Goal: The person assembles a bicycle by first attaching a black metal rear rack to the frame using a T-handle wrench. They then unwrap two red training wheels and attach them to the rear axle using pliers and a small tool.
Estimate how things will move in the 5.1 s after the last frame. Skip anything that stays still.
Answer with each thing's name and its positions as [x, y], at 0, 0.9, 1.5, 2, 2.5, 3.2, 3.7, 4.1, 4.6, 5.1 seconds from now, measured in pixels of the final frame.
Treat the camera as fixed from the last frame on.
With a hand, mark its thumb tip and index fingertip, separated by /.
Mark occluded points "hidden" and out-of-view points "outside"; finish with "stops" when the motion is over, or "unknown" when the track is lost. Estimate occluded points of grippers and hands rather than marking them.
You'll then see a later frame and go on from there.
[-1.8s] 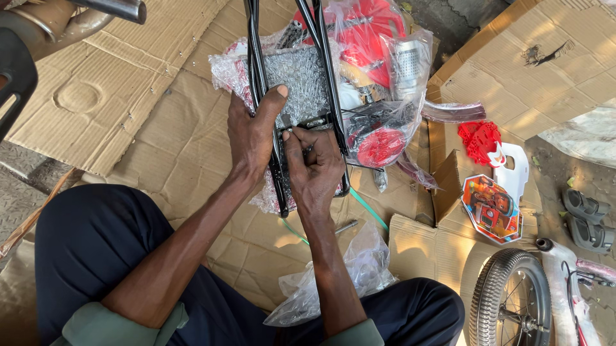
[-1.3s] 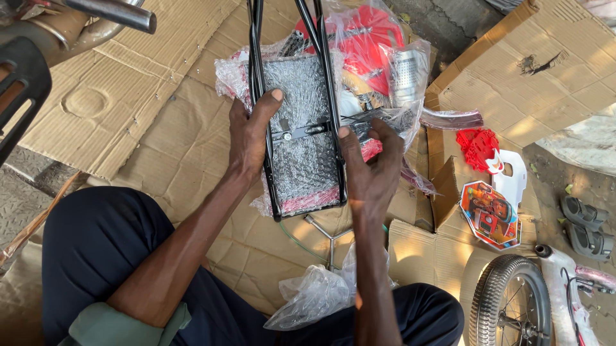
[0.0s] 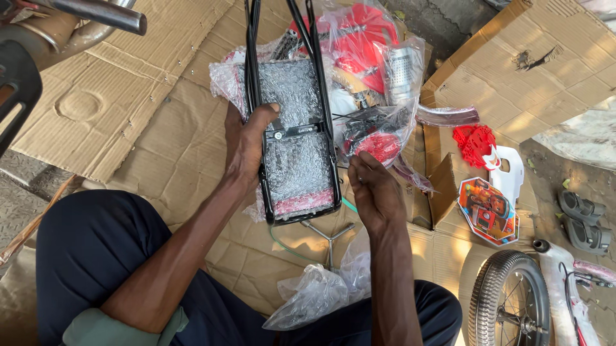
black metal rear rack with bubble-wrapped pad: [292, 113] [288, 114] [292, 112] [295, 112] [295, 111] [301, 113] [302, 114] [301, 113] [301, 113] [308, 115]
left hand: [275, 108]/[269, 93] [277, 107]/[262, 90] [281, 109]/[265, 92] [283, 112]/[265, 92] [284, 113]/[268, 96] [288, 114]/[269, 97] [291, 112]/[270, 103] stops
right hand: [366, 159]/[360, 150] [318, 138]/[308, 122] [316, 141]/[316, 121] [318, 141]/[321, 122] [322, 143]/[320, 121] [315, 139]/[323, 134] [327, 141]/[321, 134] [322, 141]/[323, 129] [315, 179]/[323, 180] [272, 208]/[250, 194]

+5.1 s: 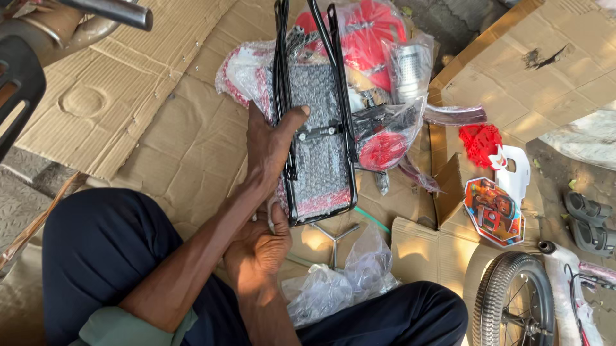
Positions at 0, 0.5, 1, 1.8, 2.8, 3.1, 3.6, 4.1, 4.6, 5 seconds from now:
black metal rear rack with bubble-wrapped pad: [315, 113] [319, 117] [318, 116] [283, 79] [298, 85] [300, 86] [299, 91] [310, 94] [312, 80] [316, 79]
Y-shaped metal socket wrench: [336, 240] [336, 240] [336, 240] [325, 218] [362, 176] [328, 157] [318, 157] [323, 162] [300, 143] [314, 157]
left hand: [302, 110]/[277, 93] [309, 116]/[279, 100] [309, 117]/[287, 101] [270, 87]/[244, 45] [278, 125]/[229, 70] [274, 132]/[230, 79] [273, 133]/[250, 69] [284, 136]/[244, 75] [283, 126]/[240, 71] [306, 129]/[245, 73]
right hand: [278, 206]/[256, 191] [267, 227]/[254, 235] [334, 144]/[341, 130] [321, 210]/[321, 203] [358, 183]/[359, 170] [324, 154]/[324, 148] [313, 172]/[309, 148] [322, 172]/[315, 152] [312, 167]/[307, 148] [323, 152]/[323, 161]

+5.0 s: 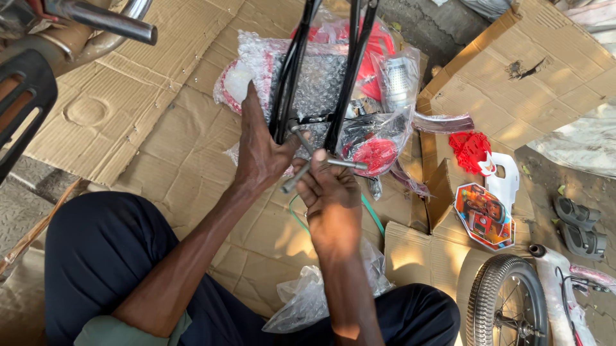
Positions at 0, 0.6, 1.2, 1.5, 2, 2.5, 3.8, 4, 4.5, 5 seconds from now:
black metal rear rack with bubble-wrapped pad: [316, 91] [320, 96] [321, 94] [323, 101] [330, 100] [328, 102] [324, 99] [318, 93] [318, 95] [304, 90]
Y-shaped metal socket wrench: [316, 160] [323, 163] [325, 161] [321, 169] [320, 171] [321, 171] [317, 169] [313, 158] [308, 157] [297, 180]
left hand: [307, 137]/[249, 86] [310, 142]/[256, 87] [305, 138]/[257, 85] [306, 139]/[262, 85] [309, 141]/[265, 86] [311, 142]/[265, 88] [308, 141]/[263, 88] [304, 130]/[257, 78] [299, 138]/[259, 87] [291, 121]/[249, 77]
right hand: [323, 158]/[323, 167] [326, 155]/[295, 189] [335, 160]/[305, 181] [326, 165]/[319, 178] [319, 172]/[321, 181] [301, 189]/[328, 181] [337, 175]/[318, 173] [289, 189]/[326, 165] [312, 129]/[296, 149] [300, 161]/[279, 168]

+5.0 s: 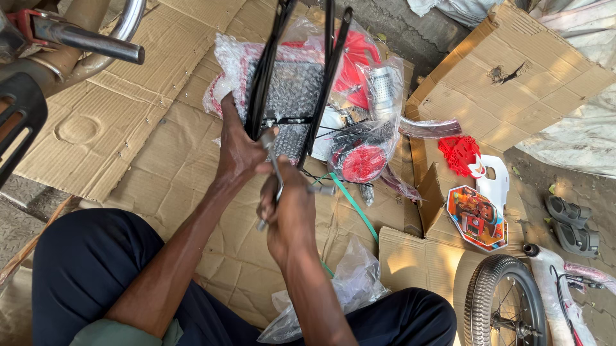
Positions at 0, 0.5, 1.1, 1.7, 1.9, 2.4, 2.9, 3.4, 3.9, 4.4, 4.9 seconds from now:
black metal rear rack with bubble-wrapped pad: [289, 96] [287, 93] [286, 103] [301, 116] [308, 113] [313, 117] [294, 117] [325, 139] [313, 143] [311, 132] [291, 122]
Y-shaped metal socket wrench: [284, 185] [233, 214] stops
left hand: [277, 127]/[233, 85] [274, 124]/[237, 93] [271, 138]/[258, 111] [290, 124]/[275, 96] [295, 125]/[283, 107] [298, 132]/[287, 112] [296, 146]/[235, 119] [290, 175]/[275, 126] [290, 175]/[277, 148] [286, 165]/[278, 145] [271, 152]/[255, 142]
right hand: [286, 165]/[266, 174] [290, 221]/[289, 213] [344, 180]/[344, 176] [327, 116]/[317, 119] [333, 116]/[319, 119] [331, 125]/[323, 125] [302, 114]/[328, 119] [299, 170]/[302, 122] [327, 152]/[325, 141] [309, 158]/[309, 152] [275, 145]/[277, 135]

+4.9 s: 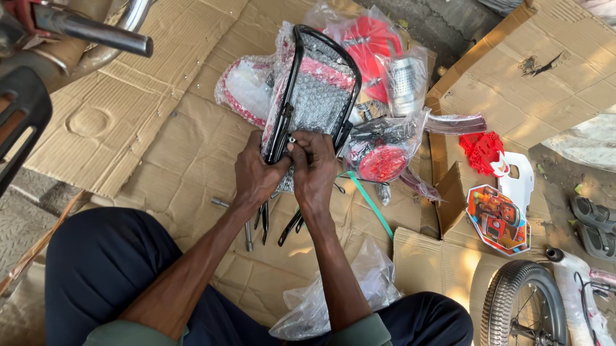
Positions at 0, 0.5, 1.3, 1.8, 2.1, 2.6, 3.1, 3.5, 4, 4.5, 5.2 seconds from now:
black metal rear rack with bubble-wrapped pad: [310, 120] [309, 117] [310, 116] [311, 115] [311, 115] [312, 115] [302, 98] [297, 105] [304, 117] [304, 110] [307, 113]
Y-shaped metal socket wrench: [245, 215] [245, 215] [245, 215] [245, 215] [245, 215] [245, 215] [245, 215] [251, 240] [313, 164] [306, 146] [303, 154]
left hand: [289, 151]/[272, 140] [288, 148]/[272, 142] [286, 152]/[274, 143] [287, 153]/[274, 140] [288, 152]/[274, 142] [290, 150]/[273, 138] [285, 123]/[262, 100] [270, 131]/[253, 88] [289, 141]/[262, 105] [294, 142]/[265, 101] [292, 138]/[269, 101]
right hand: [293, 144]/[296, 134] [293, 143]/[294, 132] [291, 140]/[295, 133] [291, 136]/[296, 134] [292, 139]/[295, 132] [293, 137]/[296, 138] [254, 224]/[256, 220] [254, 242]/[254, 231] [310, 169]/[315, 166] [311, 159]/[301, 144] [295, 152]/[307, 170]

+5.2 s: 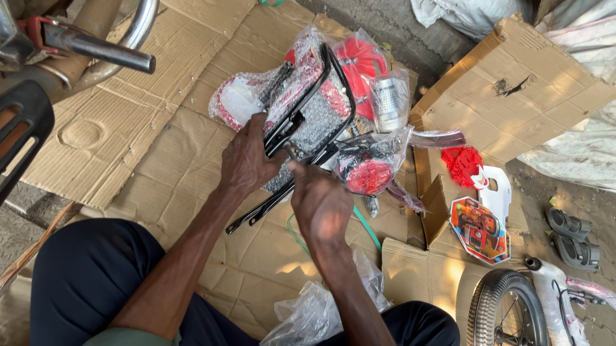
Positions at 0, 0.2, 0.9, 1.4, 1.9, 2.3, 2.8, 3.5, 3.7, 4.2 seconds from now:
Y-shaped metal socket wrench: [300, 163] [313, 161] [306, 165] [307, 168] [308, 171] [309, 170] [318, 169] [317, 173] [314, 174] [320, 176]
left hand: [289, 149]/[267, 114] [293, 150]/[266, 112] [288, 152]/[264, 116] [288, 154]/[264, 117] [288, 152]/[265, 116] [294, 151]/[268, 115] [298, 154]/[272, 117] [300, 155]/[274, 118] stops
right hand: [294, 161]/[304, 178] [320, 153]/[304, 179] [307, 184]/[320, 186] [310, 179]/[323, 183] [315, 181]/[318, 190] [323, 169]/[309, 188] [334, 166]/[314, 188] [331, 187]/[324, 201] [323, 177]/[325, 196] [317, 183]/[332, 191]

